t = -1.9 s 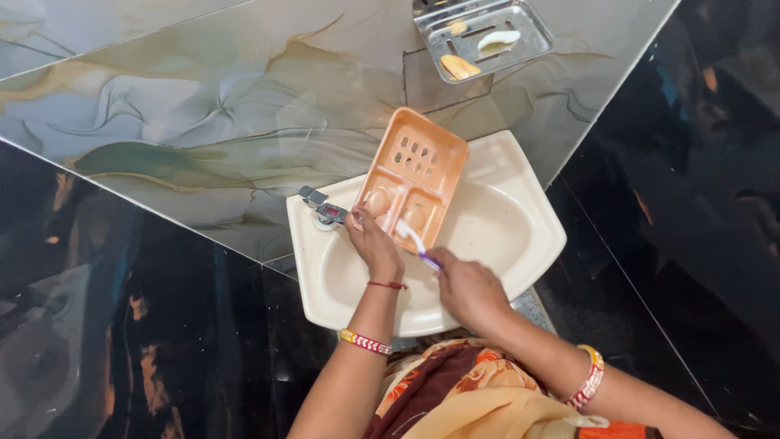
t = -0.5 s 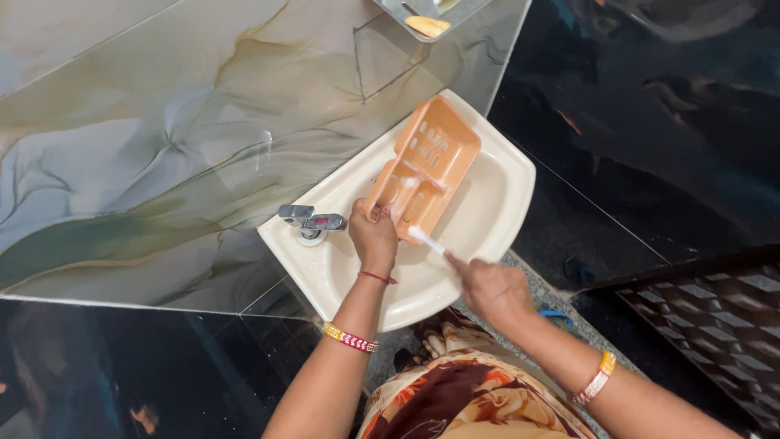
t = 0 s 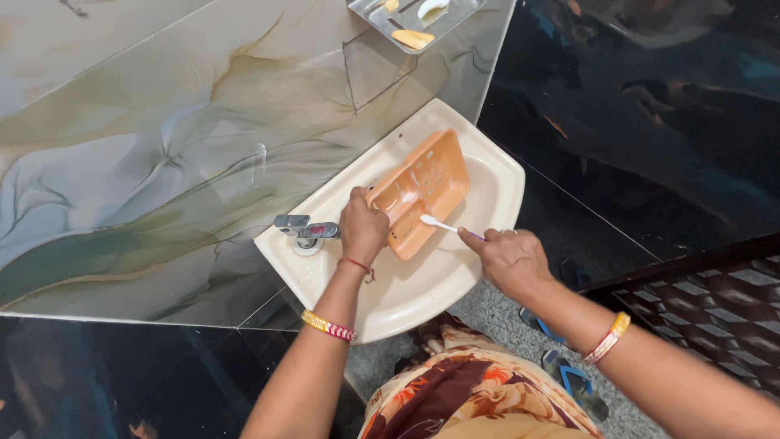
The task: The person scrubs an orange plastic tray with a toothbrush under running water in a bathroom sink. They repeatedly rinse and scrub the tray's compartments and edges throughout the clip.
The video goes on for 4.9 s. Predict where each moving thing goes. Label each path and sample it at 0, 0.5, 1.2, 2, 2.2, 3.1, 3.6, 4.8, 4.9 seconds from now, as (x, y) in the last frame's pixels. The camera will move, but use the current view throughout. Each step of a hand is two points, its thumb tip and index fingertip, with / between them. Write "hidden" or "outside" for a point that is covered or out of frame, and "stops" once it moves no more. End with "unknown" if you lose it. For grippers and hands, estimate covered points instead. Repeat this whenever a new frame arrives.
orange plastic soap tray: (418, 194) (411, 200) (395, 191) (368, 182) (368, 179) (355, 174) (352, 172) (341, 172) (340, 175)
purple and white toothbrush: (458, 230) (484, 208) (456, 177) (413, 227) (419, 185) (425, 227) (420, 220) (403, 229) (423, 186)
left hand: (377, 209)/(368, 193) (360, 201)/(361, 181) (376, 211)/(384, 189) (363, 204)/(366, 194) (365, 203)/(355, 191) (326, 196)/(330, 190) (319, 192)/(324, 189) (310, 196)/(311, 191) (310, 200)/(313, 194)
right hand: (486, 250)/(461, 229) (488, 231)/(485, 210) (452, 206)/(461, 217) (428, 235)/(413, 230) (426, 196)/(410, 190) (456, 241)/(432, 230) (461, 228)/(428, 217) (449, 233)/(414, 221) (461, 204)/(429, 187)

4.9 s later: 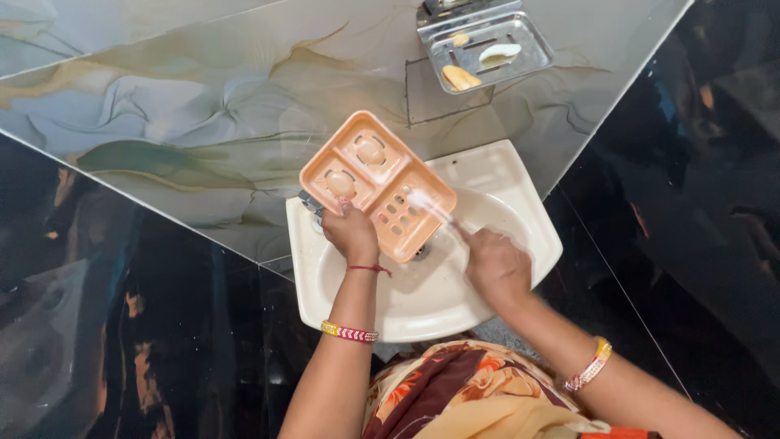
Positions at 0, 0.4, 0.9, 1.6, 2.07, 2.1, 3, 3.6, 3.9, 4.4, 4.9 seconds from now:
orange plastic soap tray: (379, 185) (389, 192) (425, 224) (397, 218) (407, 208) (408, 208) (410, 204) (411, 207) (412, 221) (438, 232) (421, 219)
purple and white toothbrush: (448, 219) (450, 210) (481, 186) (438, 218) (449, 222) (439, 230) (428, 248) (477, 196) (486, 172) (454, 200) (428, 201)
left hand: (345, 198)/(351, 194) (353, 203)/(356, 199) (407, 210)/(379, 204) (406, 242)/(391, 237) (396, 249)/(391, 240) (396, 249)/(392, 240) (394, 244)/(390, 236) (396, 248)/(390, 237) (392, 264)/(387, 238) (424, 285)/(400, 228) (421, 248)/(418, 236)
right hand: (479, 248)/(453, 222) (474, 239)/(452, 215) (457, 221)/(476, 193) (455, 222)/(447, 242) (457, 238)/(462, 248) (452, 244)/(457, 252) (446, 257)/(456, 263) (486, 205)/(481, 214) (475, 202)/(465, 185) (452, 241)/(462, 210) (441, 217)/(443, 212)

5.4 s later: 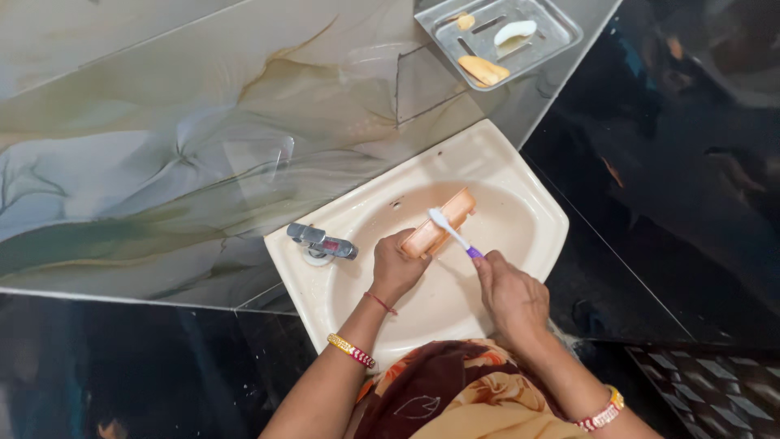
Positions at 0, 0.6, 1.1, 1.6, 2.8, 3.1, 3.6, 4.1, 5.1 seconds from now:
orange plastic soap tray: (439, 224) (428, 227) (426, 231) (424, 235) (421, 252) (428, 254) stops
purple and white toothbrush: (469, 249) (457, 259) (444, 265) (467, 240) (428, 235) (451, 266) (439, 257) (441, 256) (434, 240)
left hand: (430, 251)/(427, 238) (416, 255)/(415, 246) (417, 253)/(413, 246) (413, 257)/(411, 244) (399, 254)/(398, 229) (398, 253)/(397, 230) (397, 256)/(394, 233) (392, 247)/(394, 234) (382, 227)/(387, 223)
right hand: (473, 265)/(482, 277) (459, 274)/(471, 290) (455, 267)/(468, 281) (465, 249)/(476, 273) (435, 244)/(448, 254) (458, 274)/(473, 283) (444, 265)/(459, 273) (444, 262)/(456, 269) (440, 243)/(453, 244)

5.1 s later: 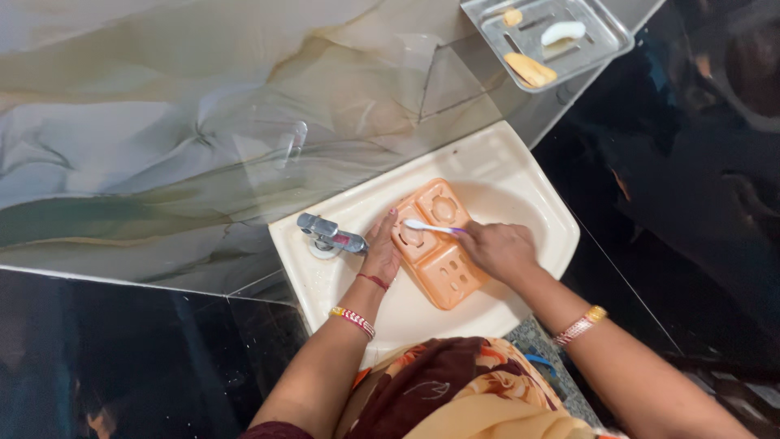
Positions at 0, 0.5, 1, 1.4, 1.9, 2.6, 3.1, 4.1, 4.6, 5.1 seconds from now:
purple and white toothbrush: (450, 230) (450, 251) (467, 259) (473, 254) (448, 277) (463, 261) (472, 239) (506, 269) (473, 292) (486, 283)
left hand: (394, 211)/(398, 207) (394, 209)/(399, 206) (394, 210)/(403, 207) (395, 209)/(402, 206) (396, 211)/(405, 207) (401, 214)/(409, 209) (401, 215)/(411, 211) (389, 212)/(402, 208) (431, 238)/(431, 229) (436, 235)/(436, 244)
right hand: (456, 234)/(468, 237) (454, 254)/(466, 257) (472, 261)/(485, 268) (475, 259)/(486, 270) (454, 283)/(469, 289) (468, 266)/(480, 271) (474, 245)/(491, 259) (507, 276)/(521, 297) (480, 301)/(497, 311) (491, 288)/(505, 306)

